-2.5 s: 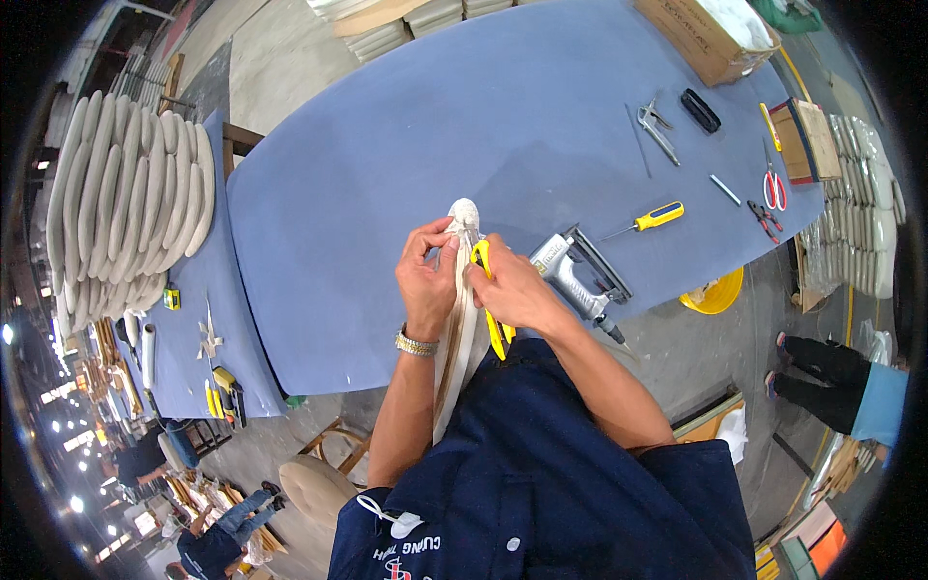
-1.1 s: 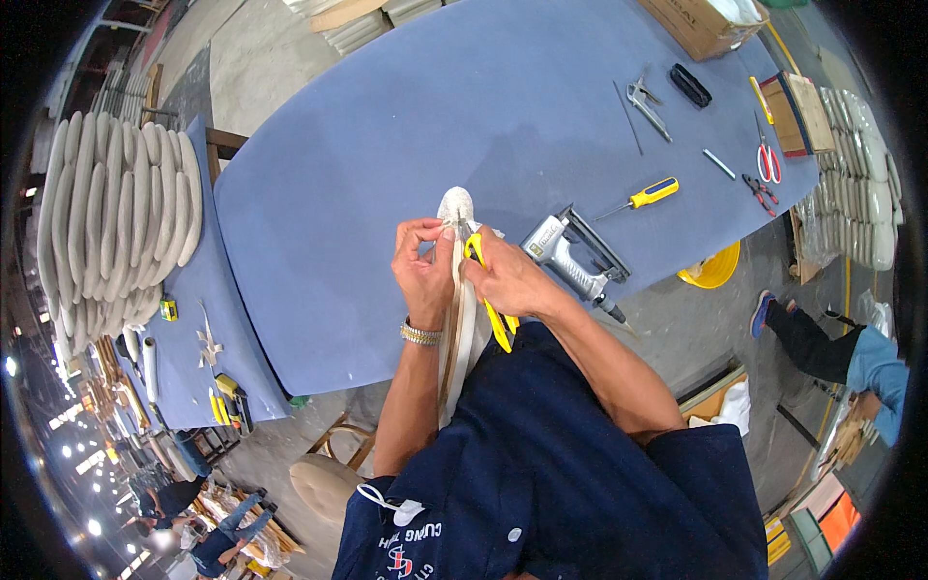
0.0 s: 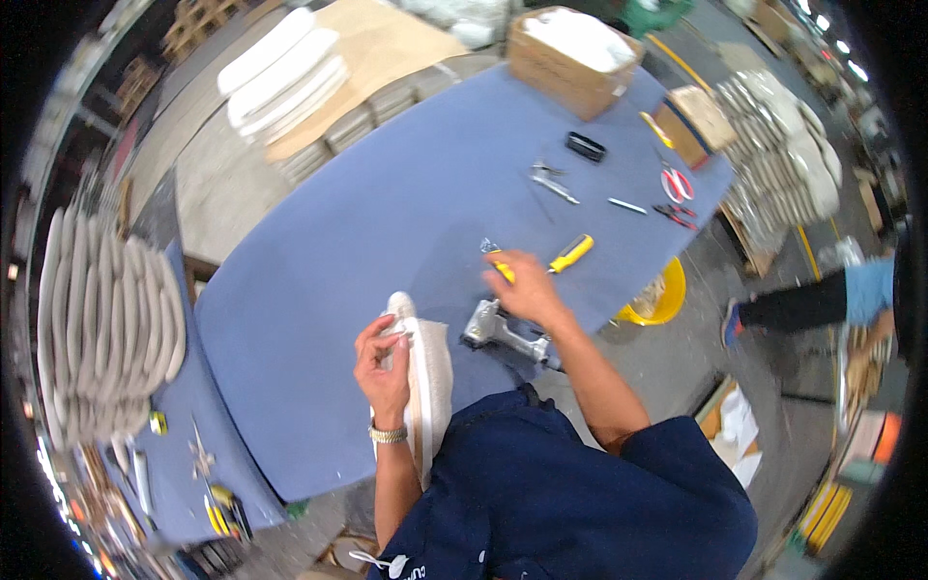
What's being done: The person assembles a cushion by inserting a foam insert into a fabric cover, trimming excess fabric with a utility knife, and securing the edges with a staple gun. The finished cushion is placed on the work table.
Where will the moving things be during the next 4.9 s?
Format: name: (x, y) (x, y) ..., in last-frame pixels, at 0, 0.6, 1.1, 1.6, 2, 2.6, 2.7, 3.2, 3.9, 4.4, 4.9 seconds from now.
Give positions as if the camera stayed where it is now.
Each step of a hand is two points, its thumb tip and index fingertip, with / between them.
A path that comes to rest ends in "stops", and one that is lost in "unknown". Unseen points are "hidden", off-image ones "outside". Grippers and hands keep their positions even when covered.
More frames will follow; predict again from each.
beige fabric-covered cushion: (420, 380) (425, 390) (425, 390) (398, 403) (409, 410) (421, 407) (421, 416) (275, 452) (292, 380) (307, 396) (339, 393)
yellow utility knife: (502, 267) (514, 239) stops
yellow-handled screwdriver: (570, 254) (570, 254) (588, 244) stops
left hand: (406, 339)/(403, 338) (390, 371)/(371, 346) (372, 466)/(368, 462) (405, 480)/(423, 478) (410, 460)/(427, 464) (411, 453)/(427, 451) (408, 458)/(419, 453) (285, 476)/(248, 476) (384, 451)/(325, 419) (280, 419)/(236, 380) (325, 439)/(317, 407)
right hand: (487, 279)/(489, 260) (608, 339)/(609, 338) (553, 245)/(551, 233) (537, 274)/(530, 249) (580, 250)/(564, 239) (503, 314)/(487, 285) (502, 317)/(487, 287) (530, 218)/(529, 198) (297, 375)/(307, 324) (334, 393)/(306, 350) (386, 324)/(391, 303)

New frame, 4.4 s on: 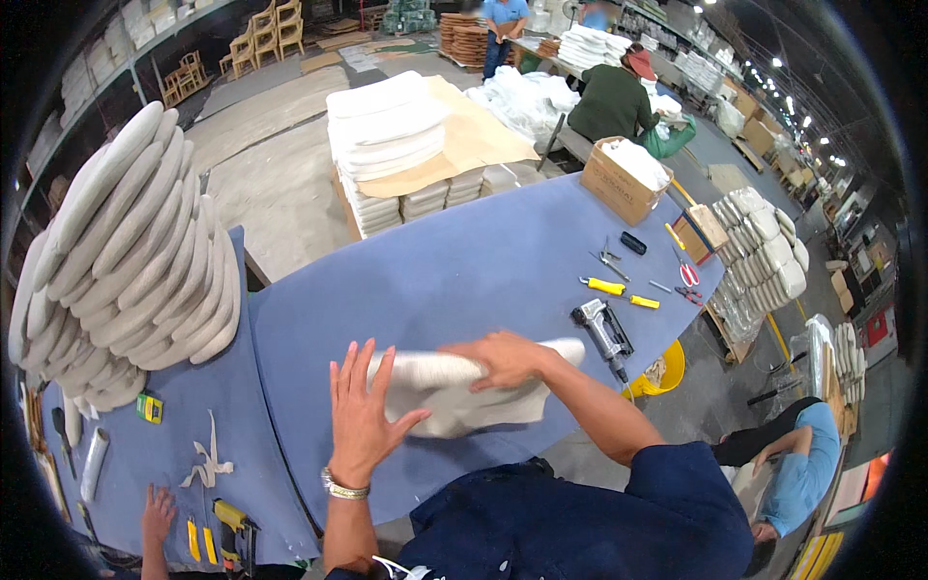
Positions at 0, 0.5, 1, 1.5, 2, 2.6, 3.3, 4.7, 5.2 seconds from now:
beige fabric-covered cushion: (467, 384) (481, 394) (490, 377) (492, 388) (490, 402) (502, 404) (503, 396) (485, 396) (486, 401)
left hand: (424, 411)/(395, 355) (440, 448)/(418, 423) (498, 403)/(470, 370) (501, 411)/(485, 370) (450, 467)/(426, 445) (526, 444)/(500, 403) (511, 442)/(474, 414) (466, 465)/(435, 463) (430, 462)/(409, 468)
right hand: (475, 392)/(446, 351) (513, 343)/(511, 329) (532, 324)/(522, 331) (539, 321)/(530, 327) (539, 314)/(533, 317) (536, 354)/(527, 349) (530, 308)/(523, 317) (531, 296)/(511, 306) (541, 329)/(540, 333)

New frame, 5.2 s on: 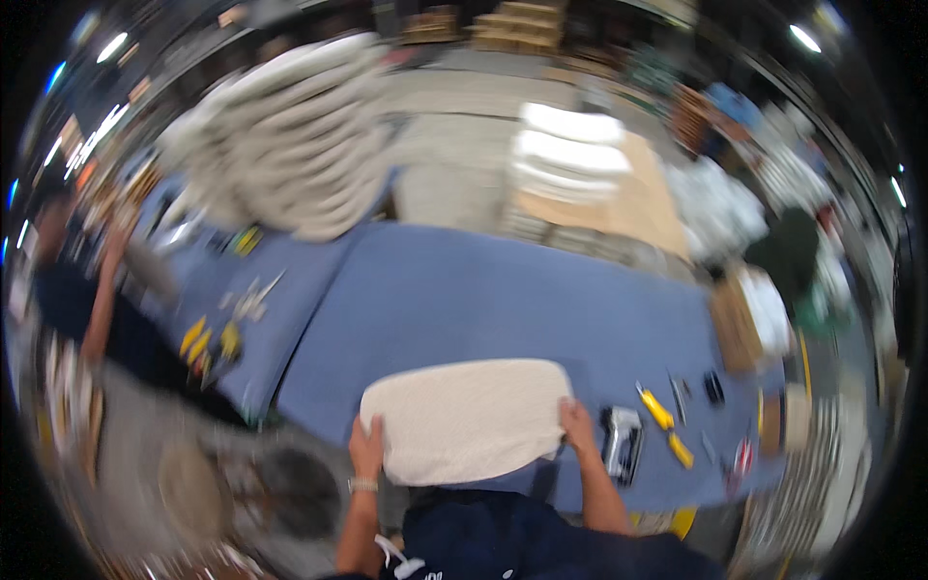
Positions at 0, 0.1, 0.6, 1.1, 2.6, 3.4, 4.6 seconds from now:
beige fabric-covered cushion: (467, 420) (469, 432) (471, 435) (474, 445) stops
left hand: (381, 421)/(367, 414) (389, 436)/(365, 427) (380, 428)/(367, 420) (376, 417)/(377, 422) (321, 461)/(334, 457) (328, 461)/(341, 457) (402, 577)/(400, 555)
right hand: (562, 402)/(563, 408) (548, 424)/(555, 430) (547, 430)/(556, 434) (531, 489)/(546, 488) (434, 555)/(437, 556) (405, 579)/(411, 578) (471, 542)/(475, 528)

